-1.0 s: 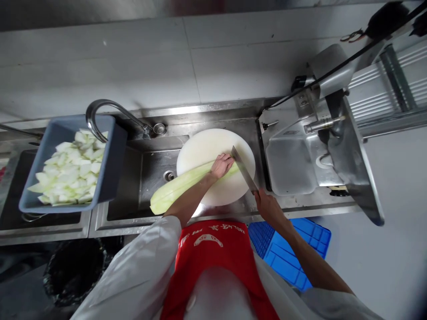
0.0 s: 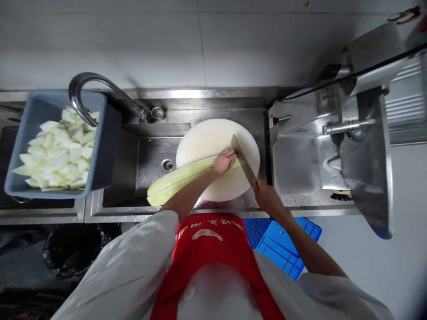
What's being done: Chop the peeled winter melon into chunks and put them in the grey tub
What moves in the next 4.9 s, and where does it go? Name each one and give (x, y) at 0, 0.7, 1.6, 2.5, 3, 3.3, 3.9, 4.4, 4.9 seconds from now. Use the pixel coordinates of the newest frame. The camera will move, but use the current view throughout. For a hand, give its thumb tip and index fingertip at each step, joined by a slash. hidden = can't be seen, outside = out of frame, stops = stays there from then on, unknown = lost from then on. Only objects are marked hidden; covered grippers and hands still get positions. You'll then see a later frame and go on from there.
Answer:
steel cleaver: (246, 164) (242, 161) (236, 154) (233, 152) (236, 158) (231, 151) (229, 153) (235, 165) (226, 153)
left hand: (237, 158)/(237, 159) (236, 158)/(235, 160) (233, 159)/(233, 161) (232, 160)/(232, 163) (232, 160)/(232, 164) (230, 161)/(230, 164) (228, 162)/(229, 165) (228, 162)/(228, 164) (225, 162)/(226, 164)
right hand: (254, 185)/(255, 188) (251, 182)/(252, 184) (243, 176)/(244, 178) (240, 174)/(240, 175) (242, 179)/(244, 181) (238, 174)/(239, 175) (236, 176)/(237, 177) (244, 185)/(245, 187) (235, 175)/(237, 177)

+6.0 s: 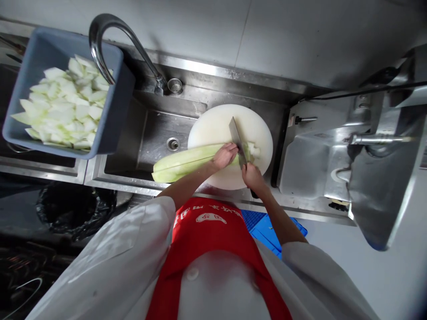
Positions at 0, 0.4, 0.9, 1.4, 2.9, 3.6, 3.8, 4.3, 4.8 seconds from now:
steel cleaver: (239, 144) (243, 150) (237, 144) (234, 143) (231, 145) (233, 147) (235, 155) (229, 144) (225, 142)
left hand: (238, 152)/(238, 155) (237, 152)/(236, 156) (235, 152)/(235, 156) (234, 153)/(234, 156) (230, 153)/(228, 155) (229, 153)/(229, 156) (229, 153)/(229, 156) stops
right hand: (244, 167)/(244, 169) (248, 171)/(249, 174) (240, 165)/(241, 168) (241, 168)/(241, 171) (236, 168)/(236, 170) (238, 170)/(238, 173) (240, 178)/(241, 181) (234, 168)/(234, 171) (231, 166)/(231, 169)

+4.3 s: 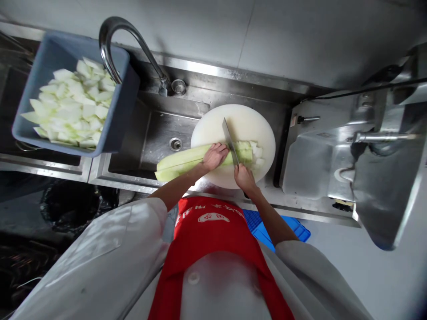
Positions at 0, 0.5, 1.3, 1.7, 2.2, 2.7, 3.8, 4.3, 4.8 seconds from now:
steel cleaver: (231, 144) (227, 142) (227, 143) (226, 143) (236, 148) (240, 145) (242, 156) (240, 149) (234, 145)
long peeled winter melon strips: (192, 161) (191, 162) (191, 162) (191, 162) (199, 161) (204, 160) (201, 161) stops
left hand: (228, 154)/(228, 154) (228, 154)/(228, 155) (226, 160)/(227, 153) (223, 170)/(223, 147) (226, 170)/(231, 146) (234, 159)/(233, 157) (235, 155)/(236, 156) stops
right hand: (236, 168)/(236, 171) (234, 165)/(233, 169) (231, 166)/(231, 168) (231, 166)/(230, 168) (243, 169)/(243, 171) (243, 167)/(243, 168) (247, 175)/(249, 176) (245, 172)/(247, 173) (238, 166)/(239, 167)

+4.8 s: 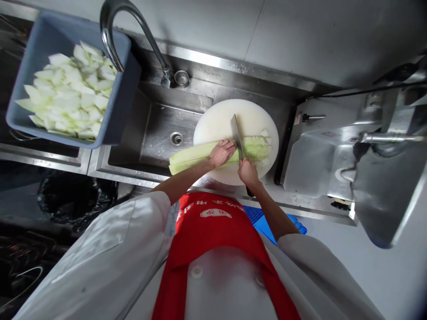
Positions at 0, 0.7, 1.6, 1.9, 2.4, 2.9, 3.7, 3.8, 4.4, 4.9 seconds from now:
steel cleaver: (238, 140) (239, 141) (241, 153) (233, 138) (232, 139) (235, 148) (227, 138) (227, 139) (230, 141) (233, 148)
left hand: (236, 149)/(235, 151) (234, 150)/(234, 151) (232, 151)/(233, 152) (231, 151)/(231, 151) (231, 151)/(231, 152) (229, 151)/(231, 151) (228, 151)/(228, 152) (224, 158)/(226, 150) (223, 163)/(225, 148) (225, 155)/(228, 149)
right hand: (241, 161)/(242, 161) (243, 165)/(245, 165) (244, 171)/(246, 173) (238, 161)/(239, 162) (236, 161)/(237, 162) (240, 168)/(242, 170) (233, 160)/(233, 162) (232, 160)/(232, 161) (236, 164)/(237, 164) (240, 171)/(241, 171)

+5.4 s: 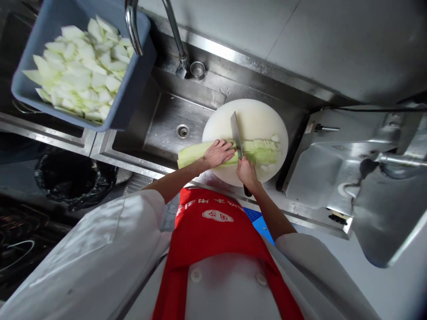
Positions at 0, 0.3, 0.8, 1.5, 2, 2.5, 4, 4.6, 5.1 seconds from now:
steel cleaver: (238, 137) (242, 153) (241, 143) (234, 136) (241, 144) (238, 142) (232, 138) (232, 140) (237, 155)
left hand: (234, 155)/(235, 150) (234, 154)/(235, 150) (231, 153)/(234, 150) (220, 168)/(228, 146) (237, 155)/(236, 151) (237, 153)/(237, 153) (234, 153)/(233, 154) stops
right hand: (241, 159)/(240, 161) (248, 176)/(249, 177) (244, 167)/(244, 168) (238, 163)/(238, 163) (246, 168)/(245, 168) (245, 167)/(243, 168) (237, 161)/(237, 161) (238, 167)/(238, 166) (243, 178)/(244, 178)

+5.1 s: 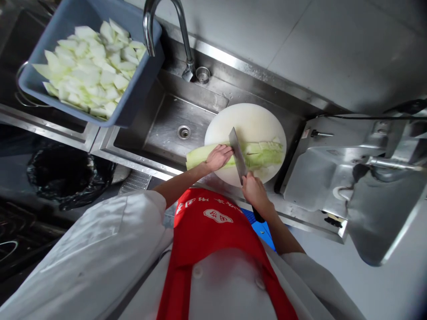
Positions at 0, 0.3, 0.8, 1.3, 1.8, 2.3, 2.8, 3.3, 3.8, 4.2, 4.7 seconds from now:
steel cleaver: (239, 156) (232, 143) (236, 149) (232, 143) (236, 146) (231, 143) (236, 157) (229, 143) (233, 147) (237, 154) (238, 160)
left hand: (232, 155)/(232, 156) (232, 155)/(230, 156) (232, 155)/(231, 156) (219, 171)/(226, 151) (231, 158)/(230, 156) (231, 157)/(231, 156) (229, 157)/(229, 157) (219, 172)/(227, 155) (224, 161)/(225, 152) stops
right hand: (244, 178)/(245, 179) (235, 165)/(235, 165) (238, 173)/(238, 174) (236, 166)/(236, 166) (241, 171)/(239, 170) (236, 167)/(235, 167) (240, 177)/(241, 177) (234, 166)/(233, 165) (238, 169)/(238, 169) (242, 177)/(243, 177) (244, 181)/(246, 184)

